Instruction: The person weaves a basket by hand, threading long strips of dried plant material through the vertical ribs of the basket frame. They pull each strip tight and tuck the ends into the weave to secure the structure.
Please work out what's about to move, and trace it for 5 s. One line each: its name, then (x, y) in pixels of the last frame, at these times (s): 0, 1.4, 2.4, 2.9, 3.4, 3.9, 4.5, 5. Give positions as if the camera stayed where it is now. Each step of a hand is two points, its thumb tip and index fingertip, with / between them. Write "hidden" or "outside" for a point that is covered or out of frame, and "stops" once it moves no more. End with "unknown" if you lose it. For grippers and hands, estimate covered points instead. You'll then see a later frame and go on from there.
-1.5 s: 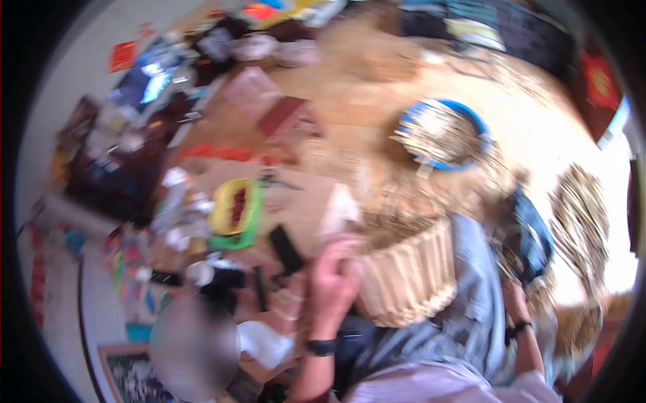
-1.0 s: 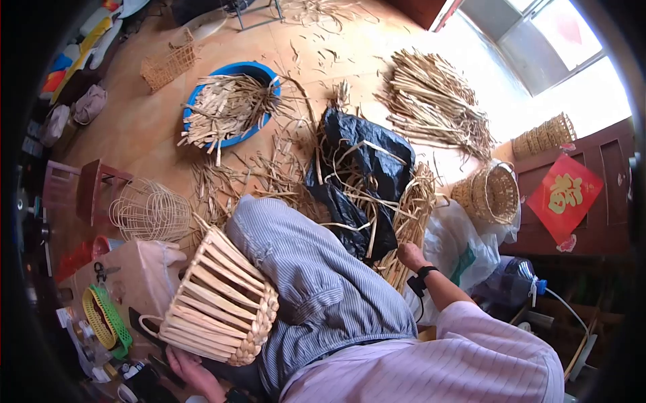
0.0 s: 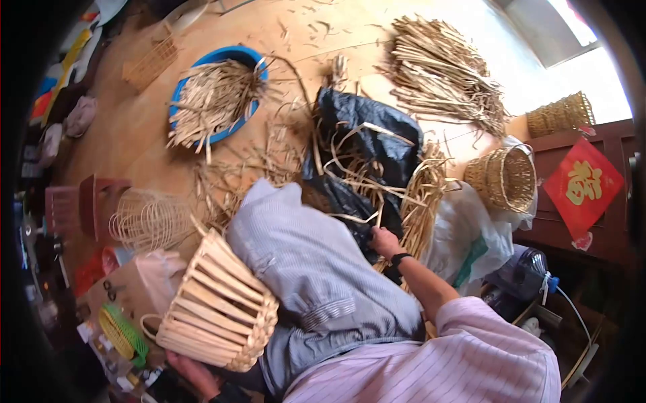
ribbed straw basket with two loop handles: (215, 302) hidden (216, 296) (213, 315) (213, 315) (213, 315) (213, 315) (225, 313)
long flat dried plant strip: hidden (420, 227) (414, 221) (276, 278) (319, 338) (316, 350) (292, 352) (294, 295)
right hand: (371, 241)/(374, 234) (399, 238)/(401, 240) (409, 221)/(383, 233) (273, 322)/(265, 343) (376, 219)/(366, 237) (370, 240)/(364, 232) (267, 385)/(262, 374) (278, 296)/(279, 293)

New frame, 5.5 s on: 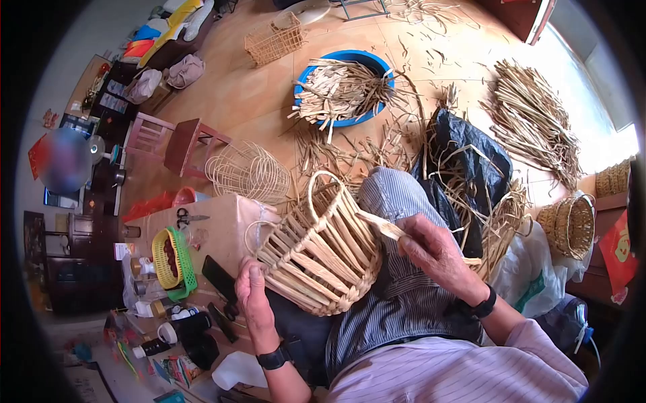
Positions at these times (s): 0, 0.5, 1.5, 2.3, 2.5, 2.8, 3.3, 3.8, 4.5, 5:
ribbed straw basket with two loop handles: (317, 250) (319, 252) (313, 253) (313, 255) (314, 255) (316, 258) (322, 256) (323, 256) (328, 257) (322, 258)
long flat dried plant strip: (409, 240) (408, 251) (383, 263) (392, 267) (390, 269) (389, 273) (387, 270) stops
left hand: (253, 264)/(263, 275) (254, 270)/(263, 281) (257, 272)/(263, 282) (254, 271)/(265, 279) (257, 272)/(263, 280) (257, 275)/(262, 284) (289, 268)/(277, 253) (311, 262)/(307, 248) (308, 260)/(310, 244) (304, 271)/(310, 251)
right hand: (400, 241)/(399, 238) (391, 255)/(391, 246) (348, 273)/(357, 265) (351, 281)/(346, 263) (347, 282)/(345, 273) (337, 285)/(342, 281) (335, 275)/(341, 276) (335, 270)/(342, 278) (339, 287)/(339, 275) (338, 277)/(339, 277)

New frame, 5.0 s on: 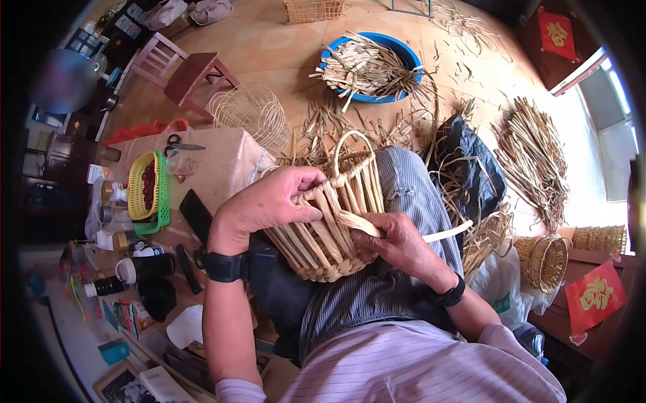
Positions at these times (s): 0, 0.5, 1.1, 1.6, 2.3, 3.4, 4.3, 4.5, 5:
long flat dried plant strip: (404, 236) (402, 235) (388, 242) (382, 248) (395, 237) (420, 217) stops
left hand: (324, 218)/(333, 198) (330, 215)/(321, 201) (335, 215)/(330, 202) (337, 214)/(326, 209) (326, 223)/(323, 199) (328, 219)/(339, 207) (324, 214)/(334, 205) stops
right hand: (353, 234)/(350, 236) (351, 237)/(351, 239) (348, 251)/(353, 232) (345, 256)/(360, 243) (356, 251)/(361, 241) (383, 201)/(380, 202) stops

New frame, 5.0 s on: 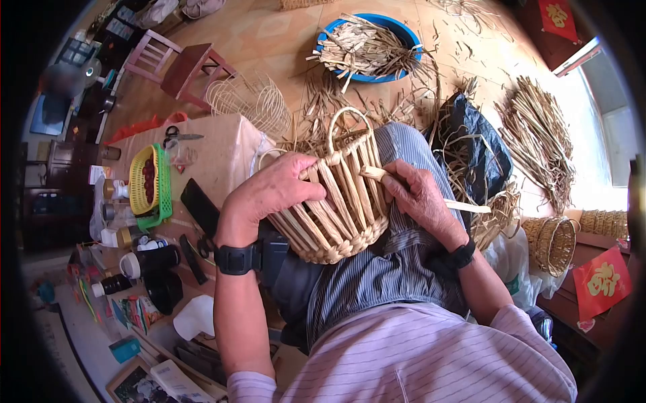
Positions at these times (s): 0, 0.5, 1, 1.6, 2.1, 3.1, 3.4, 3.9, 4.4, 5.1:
long flat dried plant strip: (422, 194) (422, 194) (422, 194) (422, 194) (422, 194) (420, 196) (411, 200) (411, 203) (417, 200) (404, 165)
left hand: (321, 194)/(334, 182) (321, 192)/(333, 184) (322, 193)/(333, 184) (322, 193)/(333, 184) (323, 193)/(333, 184) (332, 197)/(328, 188) (333, 197)/(327, 189) (335, 195)/(331, 184) (334, 192)/(330, 180) (336, 166)/(323, 167)
right hand: (383, 179)/(385, 179) (383, 179)/(385, 179) (384, 179)/(385, 180) (384, 179)/(386, 180) (383, 180)/(385, 180) (381, 182)/(384, 183) (375, 196)/(383, 197) (375, 198)/(377, 194) (382, 190)/(380, 190) (407, 175)/(404, 170)

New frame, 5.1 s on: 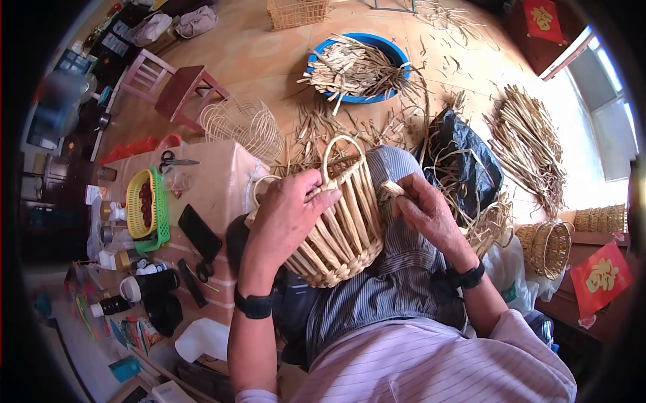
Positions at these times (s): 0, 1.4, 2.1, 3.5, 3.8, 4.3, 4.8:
ribbed straw basket with two loop handles: (328, 220) (320, 223) (306, 220) (328, 217) (328, 219) (330, 222) (319, 213)
long flat dried plant strip: (396, 189) (400, 206) (390, 184) (405, 242) (405, 238) (406, 237) (404, 233)
left hand: (331, 195)/(318, 195) (230, 216)/(221, 196) (342, 241)/(333, 235) (329, 216)/(320, 195) (334, 223)/(332, 205) (332, 230)/(316, 192) (331, 247)/(324, 220)
right hand: (399, 199)/(395, 194) (388, 215)/(382, 200) (389, 188)/(386, 186) (351, 254)/(355, 231) (352, 252)/(358, 235) (360, 250)/(365, 235) (356, 244)/(359, 230)

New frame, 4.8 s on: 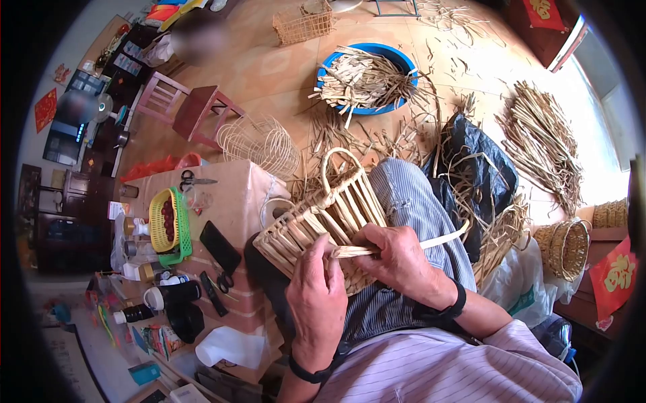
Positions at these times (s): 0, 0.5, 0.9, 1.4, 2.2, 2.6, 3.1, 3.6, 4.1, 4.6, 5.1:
long flat dried plant strip: (404, 247) (404, 249) (415, 243) (418, 252) (415, 254) (417, 260) (424, 249) (414, 244) (374, 241) (364, 253) (365, 265)
left hand: (333, 261)/(325, 237) (343, 254)/(336, 238) (341, 248)/(334, 246) (337, 243)/(331, 244) (335, 238)/(329, 237) (337, 250)/(335, 246) (336, 254)/(331, 254) (330, 271)/(324, 274) (327, 274)/(320, 280) (302, 293)/(293, 298) (290, 332)/(287, 334)
right hand: (359, 258)/(361, 245) (355, 265)/(359, 249) (361, 256)/(366, 244) (360, 266)/(365, 254) (346, 246)/(358, 248) (348, 250)/(354, 251) (347, 253)/(360, 248) (342, 257)/(357, 252) (341, 249)/(353, 244) (341, 268)/(352, 255) (342, 299)/(332, 282)

